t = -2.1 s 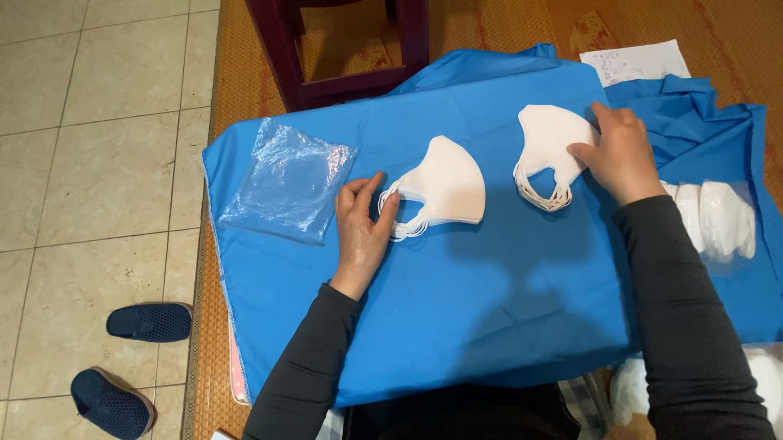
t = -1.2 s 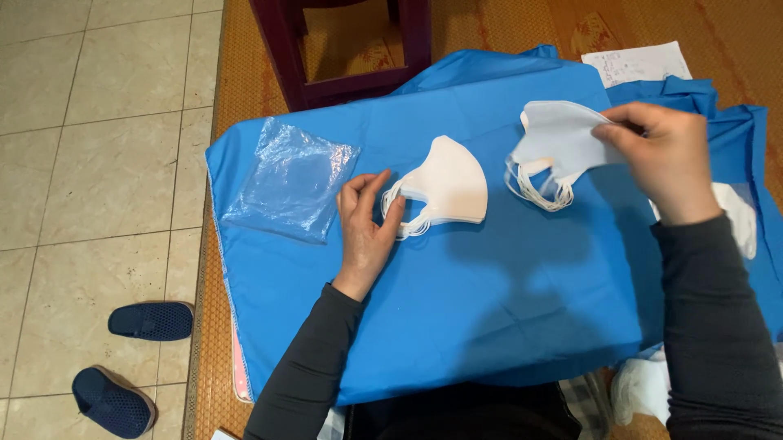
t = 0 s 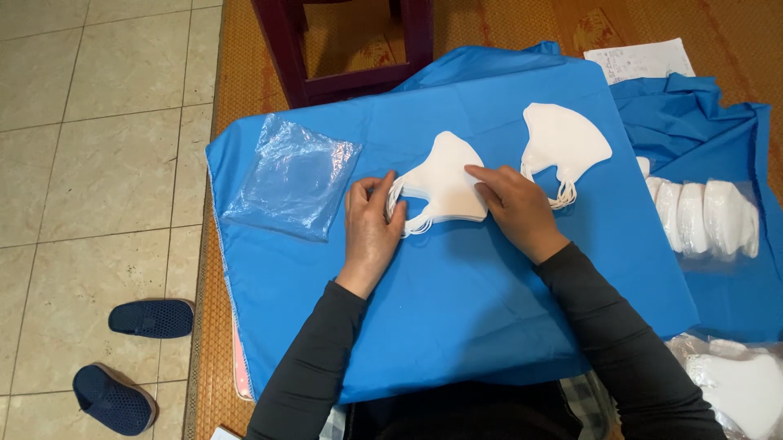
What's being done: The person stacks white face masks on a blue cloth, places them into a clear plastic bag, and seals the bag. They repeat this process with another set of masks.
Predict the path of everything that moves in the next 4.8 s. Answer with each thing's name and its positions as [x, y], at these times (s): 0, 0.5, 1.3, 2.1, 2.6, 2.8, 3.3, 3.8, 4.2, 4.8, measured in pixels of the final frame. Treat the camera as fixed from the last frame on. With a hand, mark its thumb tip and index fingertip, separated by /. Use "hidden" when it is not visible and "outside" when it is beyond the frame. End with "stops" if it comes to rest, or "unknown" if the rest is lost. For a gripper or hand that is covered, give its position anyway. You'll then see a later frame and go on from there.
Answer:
white face mask: [564, 138] [564, 138] [556, 136] [480, 161] [453, 174] stops
left hand: [398, 204]/[391, 175] [406, 198]/[386, 170] [398, 195]/[383, 169] [416, 219]/[397, 160] [392, 195]/[385, 166] [395, 198]/[388, 171] [397, 204]/[393, 174] [397, 193]/[382, 165] stops
right hand: [484, 185]/[469, 167] [528, 155]/[528, 136] [574, 152]/[587, 107] [526, 161]/[519, 149] [488, 181]/[487, 147] [484, 181]/[475, 157] [485, 187]/[469, 175] [581, 145]/[598, 106] [576, 146]/[596, 110] [596, 131]/[593, 124]

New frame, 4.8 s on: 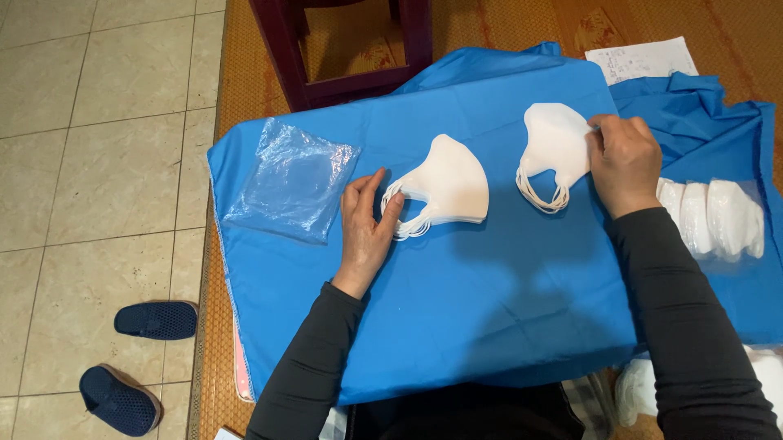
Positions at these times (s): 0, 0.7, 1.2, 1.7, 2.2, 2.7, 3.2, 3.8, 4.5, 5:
white face mask: [557, 138] [526, 153] [452, 172] [450, 180] [452, 179] [452, 179] [452, 179] [452, 179] hidden hidden
white face mask: hidden [559, 139] [559, 139] [559, 139] [559, 139] [563, 141] [566, 142] [561, 145] [467, 171] [450, 178]
right hand: [597, 132]/[594, 125] [576, 152]/[575, 148] [488, 182]/[488, 149] [484, 183]/[474, 166] [548, 149]/[550, 137] [578, 154]/[603, 120] [594, 141]/[600, 121] [595, 135]/[595, 138] [506, 169]/[511, 145] [483, 180]/[472, 166]

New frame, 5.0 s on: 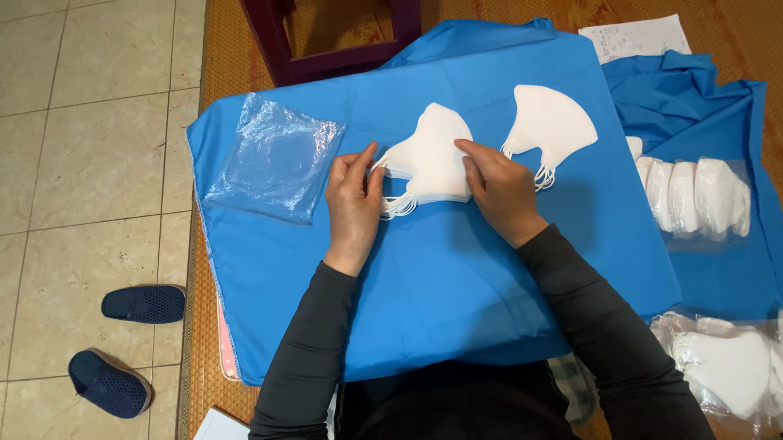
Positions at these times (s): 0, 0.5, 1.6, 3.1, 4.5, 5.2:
white face mask: [551, 122] [551, 122] [542, 124] [438, 157] [438, 157] hidden
white face mask: hidden hidden hidden [554, 121] [545, 125] [450, 141]
left hand: [377, 171]/[373, 146] [385, 182]/[374, 151] [393, 172]/[370, 144] stops
right hand: [469, 157]/[457, 142] [475, 153]/[474, 141] [575, 117]/[578, 113] [499, 135]/[498, 123] [574, 123]/[584, 116] [487, 147]/[495, 111]

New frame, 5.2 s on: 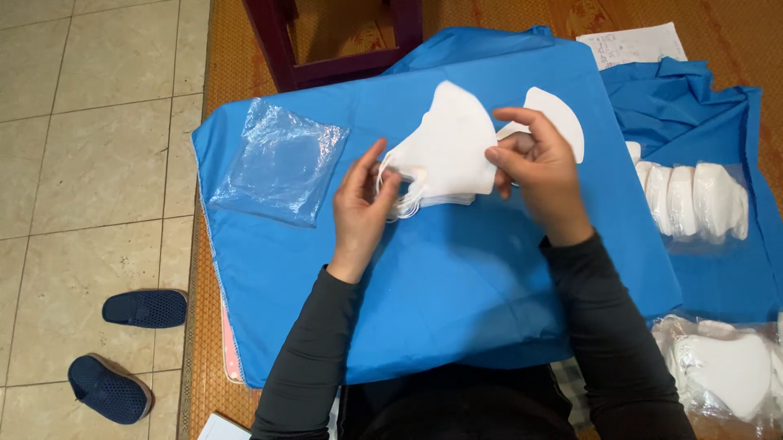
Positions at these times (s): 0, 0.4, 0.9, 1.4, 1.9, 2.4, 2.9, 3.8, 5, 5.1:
stack of white face masks: [440, 198] [440, 198] [440, 198] [440, 198] [440, 198] [440, 198] [441, 169] [459, 169] [422, 221] [420, 223]
white face mask: [453, 144] [438, 157] [440, 158] [440, 158] [440, 158] hidden hidden hidden hidden hidden
white face mask: [554, 121] [554, 121] [554, 121] [544, 130] [526, 124] [446, 147] [437, 159] hidden hidden hidden
left hand: [399, 179]/[380, 143] [382, 175]/[374, 147] [391, 188]/[376, 156] [393, 173]/[376, 147] [415, 187]/[398, 145] [382, 173]/[367, 141] [395, 182]/[379, 151] [438, 181]/[418, 160] [344, 238]/[342, 209] [278, 216]/[287, 178]
right hand: [489, 151]/[496, 116] [474, 161]/[468, 136] [481, 155]/[479, 141] [565, 142]/[597, 110] [560, 132]/[562, 127] [481, 159]/[488, 127] [467, 170]/[475, 139] [450, 182]/[480, 118] [440, 217]/[430, 193] [440, 218]/[430, 193]

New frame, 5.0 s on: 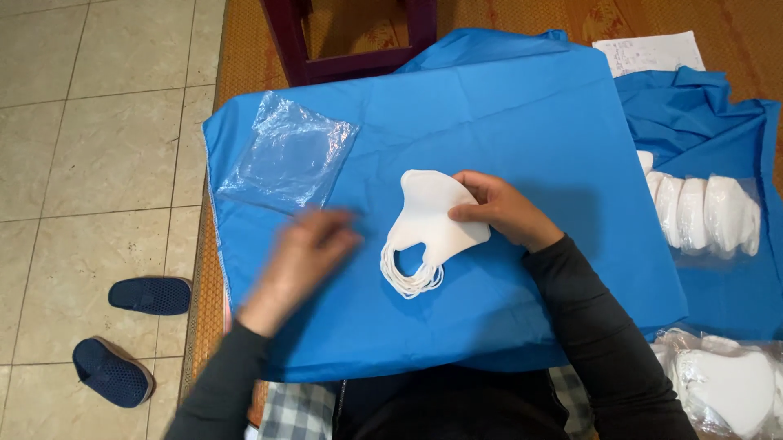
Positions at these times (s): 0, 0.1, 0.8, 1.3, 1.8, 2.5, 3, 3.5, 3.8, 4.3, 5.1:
stack of white face masks: [434, 220] [432, 222] [431, 225] [431, 219] [414, 215] [420, 208] [393, 208] [387, 175] [377, 152] [381, 143] [390, 151]
clear plastic bag: [290, 154] [290, 154] [363, 138] [386, 138] [386, 139] [398, 144] [387, 146] [377, 142] [376, 150] [382, 151] [392, 157]
left hand: [351, 234]/[350, 205] [287, 209]/[297, 171] [375, 187]/[376, 175] [384, 188]/[378, 187] [381, 172]/[375, 177] [400, 203]/[395, 193] [384, 192]/[388, 188] [387, 210]/[389, 184] [396, 223]/[398, 189] [389, 221]/[383, 190] [368, 185]/[377, 167]
right hand: [449, 217]/[440, 192] [448, 218]/[439, 193] [452, 217]/[436, 189] [445, 211]/[430, 174] [430, 206]/[419, 190] [430, 203]/[425, 177] [442, 203]/[414, 182] [436, 171]/[397, 158] [413, 164]/[375, 132] [411, 169]/[390, 131] [424, 206]/[404, 186]

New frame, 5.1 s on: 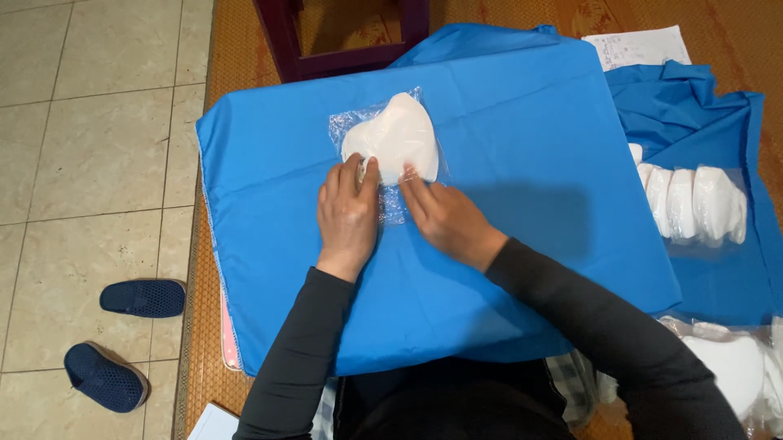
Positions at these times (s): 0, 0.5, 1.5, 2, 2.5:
stack of white face masks: [393, 143] [406, 149] [405, 143] [405, 161] [555, 237]
clear plastic bag: [389, 153] [401, 157] [400, 143] [402, 158] [550, 239]
left hand: [365, 182]/[374, 164] [384, 189]/[389, 191] [387, 180]/[369, 186] [401, 191]/[392, 177] [479, 284]/[475, 232]
right hand: [422, 201]/[401, 182] [444, 219]/[415, 211] [436, 167]/[438, 161] [444, 174]/[445, 163] [616, 264]/[609, 230]

